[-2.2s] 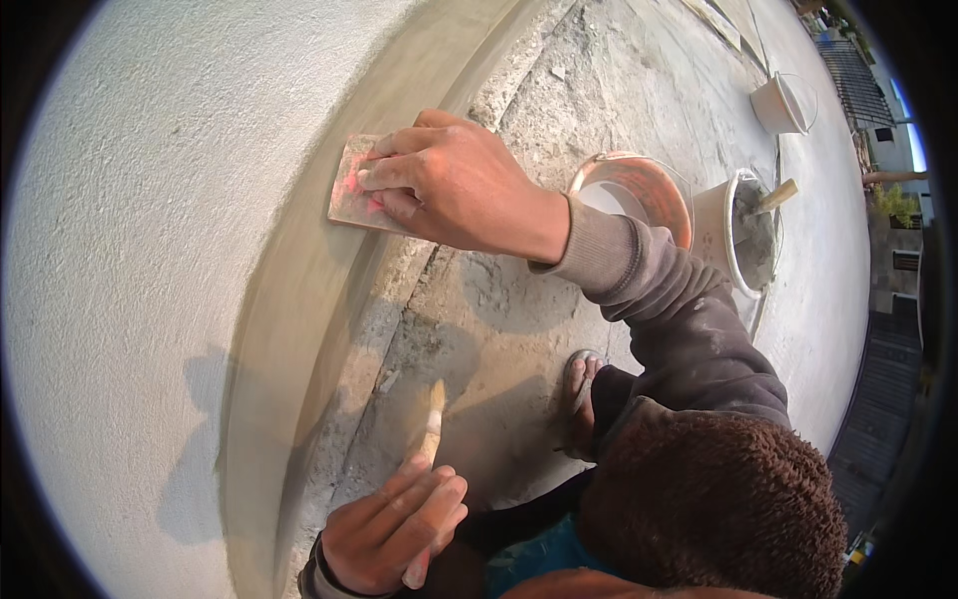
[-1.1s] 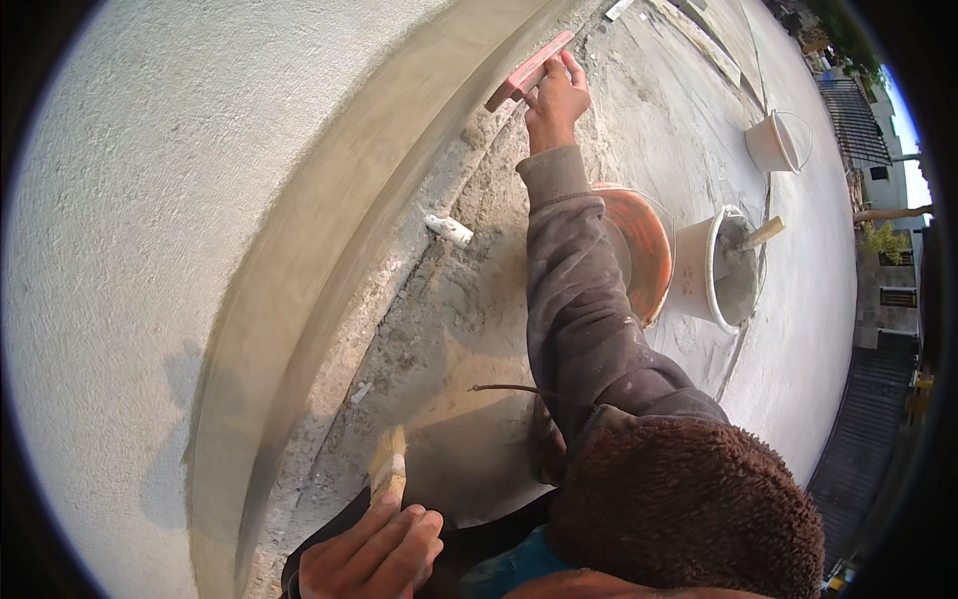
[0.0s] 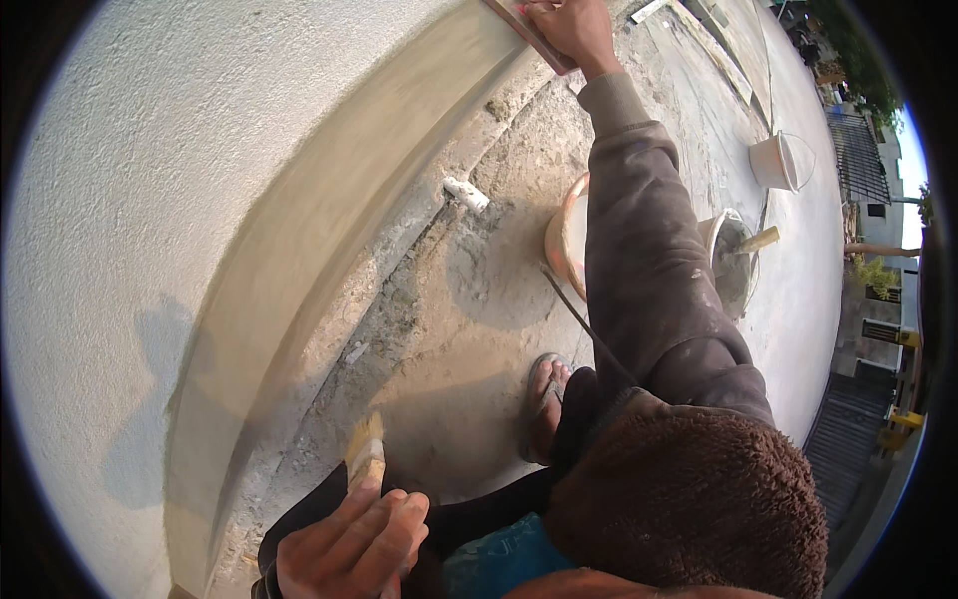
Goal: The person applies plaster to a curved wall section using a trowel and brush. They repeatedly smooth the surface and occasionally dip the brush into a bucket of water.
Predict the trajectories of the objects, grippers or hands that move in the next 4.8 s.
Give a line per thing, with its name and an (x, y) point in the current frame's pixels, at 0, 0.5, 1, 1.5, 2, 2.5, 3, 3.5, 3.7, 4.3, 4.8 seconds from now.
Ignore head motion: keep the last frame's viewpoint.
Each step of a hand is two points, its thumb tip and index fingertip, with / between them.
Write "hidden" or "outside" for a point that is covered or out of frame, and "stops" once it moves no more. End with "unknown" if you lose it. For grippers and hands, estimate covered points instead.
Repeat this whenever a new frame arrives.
red plastering float: (527, 33) (477, 219) (344, 260) (340, 322) (385, 186) (372, 202) (429, 306) (409, 174) (480, 112) (426, 163) (388, 202)
wooden-handled paintbrush: (367, 473) (358, 521) (333, 541) (304, 501) (334, 518) (298, 526) (376, 503) (348, 505) (344, 509) (320, 532) (326, 536)
left hand: (406, 525)/(416, 499) (380, 544)/(415, 538) (350, 562)/(355, 545) (325, 553)/(302, 522) (373, 577)/(357, 560) (327, 581)/(299, 553) (401, 571)/(420, 557) (378, 580)/(408, 557) (372, 584)/(401, 559) (358, 555)/(365, 577) (358, 564)/(361, 568)
right hand: (529, 4)/(525, 0) (502, 191)/(519, 159) (367, 247)/(379, 225) (352, 305)/(361, 278) (422, 170)/(449, 146) (399, 193)/(420, 170) (441, 267)/(443, 227) (398, 143)/(404, 125) (460, 48)/(463, 52) (593, 6)/(594, 3) (410, 187)/(426, 168)

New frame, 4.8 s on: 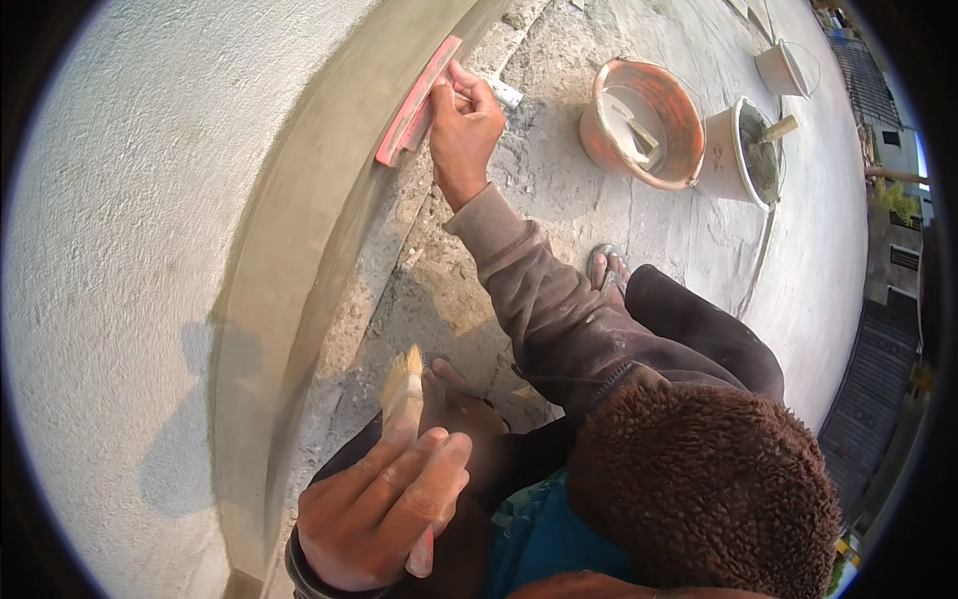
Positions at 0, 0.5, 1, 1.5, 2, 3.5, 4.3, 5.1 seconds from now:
red plastering float: (418, 102) (366, 196) (343, 248) (417, 173) (343, 231) (345, 161) outside (414, 76)
wooden-handled paintbrush: (404, 422) (400, 430) (378, 429) (402, 348) (334, 453) (440, 405) (415, 425) (412, 459)
left hand: (445, 463)/(454, 449) (422, 467)/(414, 439) (369, 459)/(360, 428) (447, 396)/(457, 358) (321, 522)/(286, 474) (515, 441)/(531, 410) (470, 454)/(474, 417) (435, 497)/(431, 460)
right hand: (437, 83)/(448, 67) (386, 178)/(398, 155) (363, 227)/(372, 205) (438, 138)/(445, 119) (368, 213)/(390, 191) (351, 158)/(343, 148) outside (442, 38)/(453, 26)

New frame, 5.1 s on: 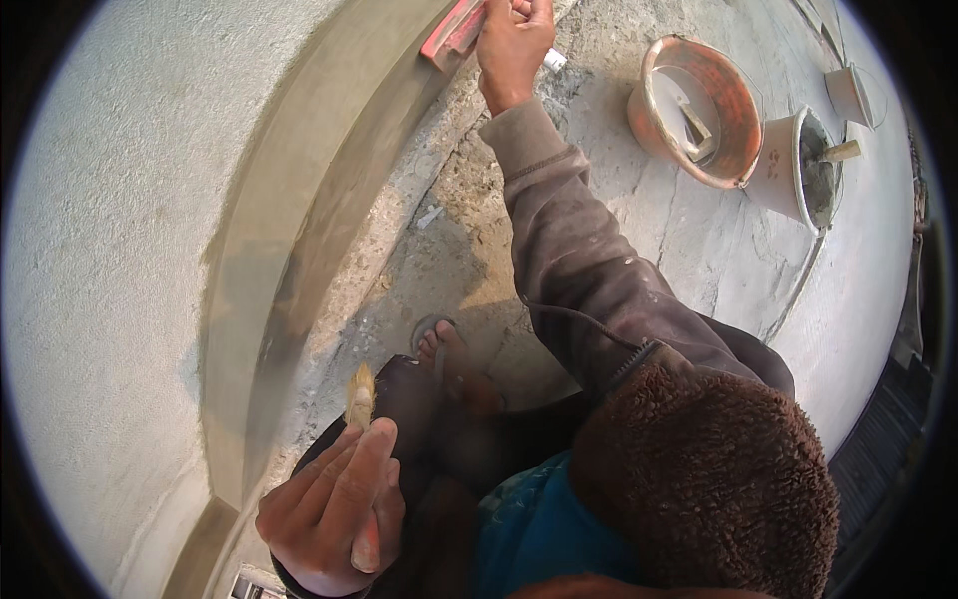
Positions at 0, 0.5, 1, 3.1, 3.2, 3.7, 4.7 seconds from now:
red plastering float: (454, 30) (527, 184) (801, 168) (417, 99) (414, 102) (433, 88) (402, 169)
wooden-handled paintbrush: (359, 422) (425, 404) (405, 300) (330, 464) (329, 463) stops
left hand: (375, 467)/(376, 428) (428, 379)/(418, 325) (423, 273)/(409, 251) (358, 489)/(363, 465) (358, 488)/(361, 465) (343, 481)/(355, 460) (342, 479)/(352, 457)
right hand: outside (564, 206)/(542, 195) (797, 180)/(800, 185) (423, 115)/(433, 80) (419, 119)/(427, 84) (447, 89)/(450, 51) (421, 139)/(434, 106)

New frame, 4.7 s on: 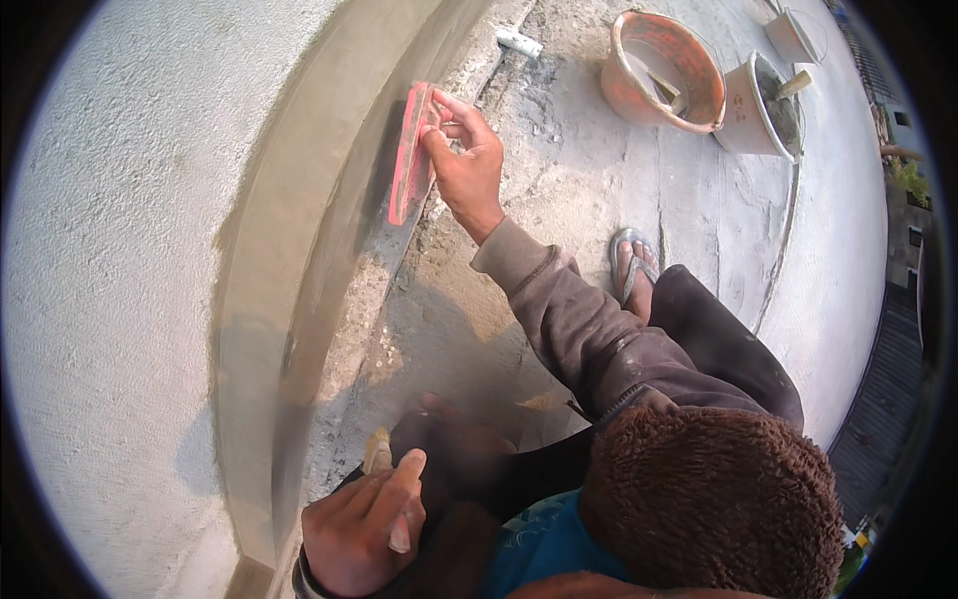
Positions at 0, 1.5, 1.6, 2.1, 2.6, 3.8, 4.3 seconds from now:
red plastering float: (412, 153) (414, 62) (326, 241) (365, 158) (489, 51) (495, 74) (337, 281)
wooden-handled paintbrush: (382, 467) (404, 411) (389, 419) (380, 439) (398, 443) (380, 451) (375, 461)
left hand: (405, 491)/(415, 458) (449, 526)/(442, 505) (436, 542)/(423, 506) (420, 558)/(403, 514) (440, 514)/(446, 509) (415, 519)/(416, 498) (414, 514)/(415, 495)
right hand: (428, 119)/(436, 88) (431, 56)/(448, 42) (359, 176)/(372, 147) (383, 139)/(397, 114) outside (497, 52)/(506, 36) (356, 259)/(364, 231)

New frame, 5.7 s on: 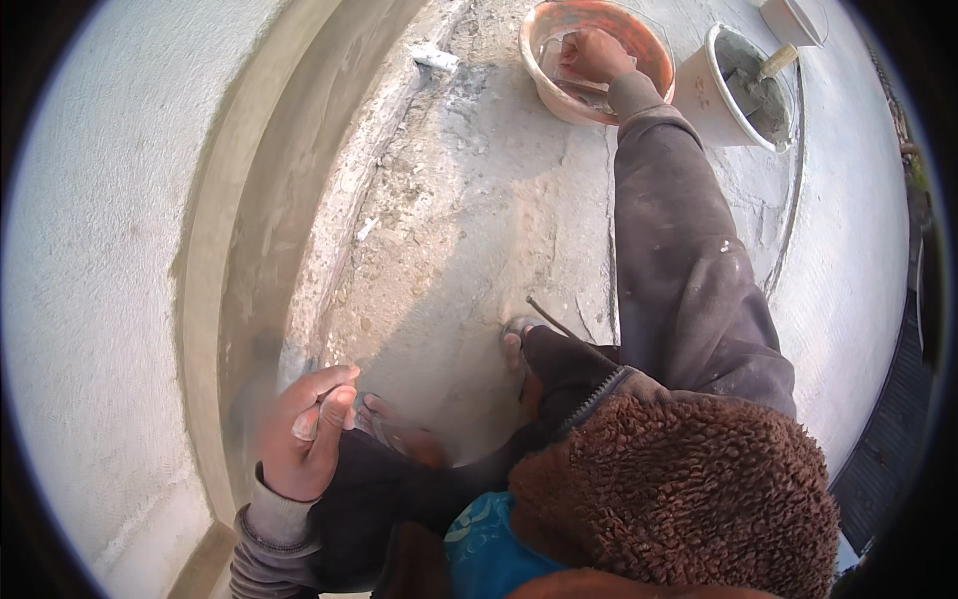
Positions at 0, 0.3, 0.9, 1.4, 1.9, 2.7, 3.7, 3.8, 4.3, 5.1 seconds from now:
red plastering float: (576, 72) (612, 16) (722, 69) (751, 84) (734, 198) (634, 343) (239, 218) (227, 277) (242, 265) (261, 369)
wooden-handled paintbrush: (305, 422) (488, 245) (580, 215) (499, 305) (483, 342) (414, 420) (258, 574) (256, 572) (234, 535) (239, 537)
orange bucket of water: (596, 63) (596, 63) (586, 70) (515, 159) (505, 205) (489, 217) stops
white bucket of mortar: (735, 90) (735, 90) (724, 100) (722, 88) (694, 153) (631, 251) stops
left hand: (348, 393)/(349, 371) (511, 130)/(503, 142) (555, 96)/(537, 89) (481, 178)/(469, 166) (470, 233)/(466, 221) (413, 471)/(439, 409) (270, 557)/(251, 525) (261, 554)/(248, 524) (220, 544)/(222, 518) (232, 553)/(221, 520)
right hand: (558, 58)/(562, 54) (630, 10)/outside (716, 80)/(730, 71) (766, 89)/(762, 85) (745, 201)/(734, 192) (668, 342)/(661, 294) (256, 185)/(266, 163) (240, 276)/(242, 258) (247, 266)/(247, 244) (260, 359)/(244, 339)

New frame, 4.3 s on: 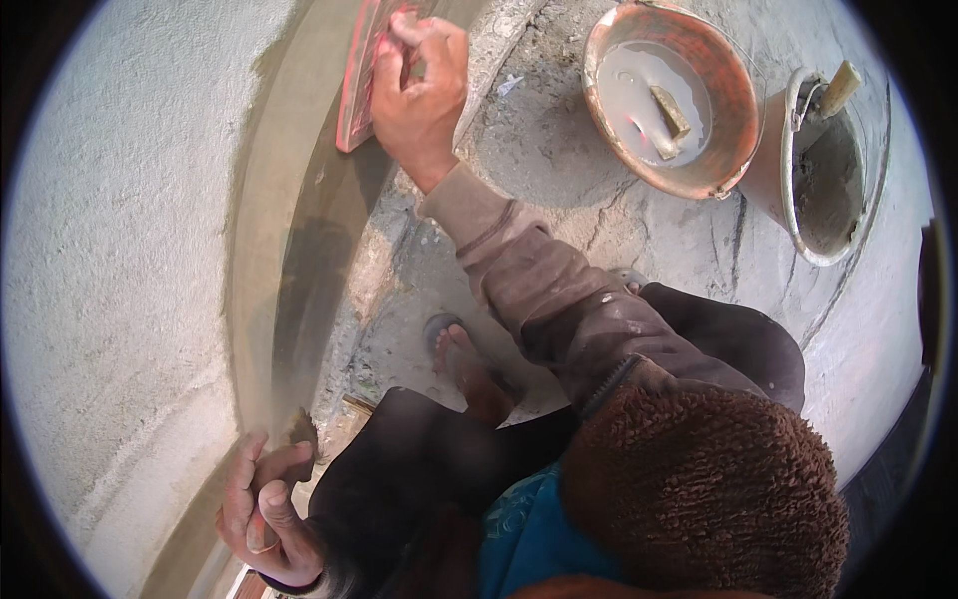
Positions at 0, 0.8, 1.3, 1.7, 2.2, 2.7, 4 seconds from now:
red plastering float: (365, 72) (354, 221) (420, 26) (345, 171) (382, 49) outside (327, 177)
wooden-handled paintbrush: (284, 472) (291, 473) (280, 468) (279, 450) (283, 437) (286, 416) (276, 419)
left hand: (261, 490)/(265, 441) (282, 505)/(261, 443) (286, 492)/(258, 424) (287, 475)/(258, 406) (277, 466)/(262, 413) (292, 456)/(272, 456) (271, 457)/(271, 445)
right hand: (371, 75)/(382, 45) (355, 207)/(338, 177) (443, 8)/outside (362, 148)/(367, 119) (394, 42)/(397, 16) outside (354, 137)/(359, 116)

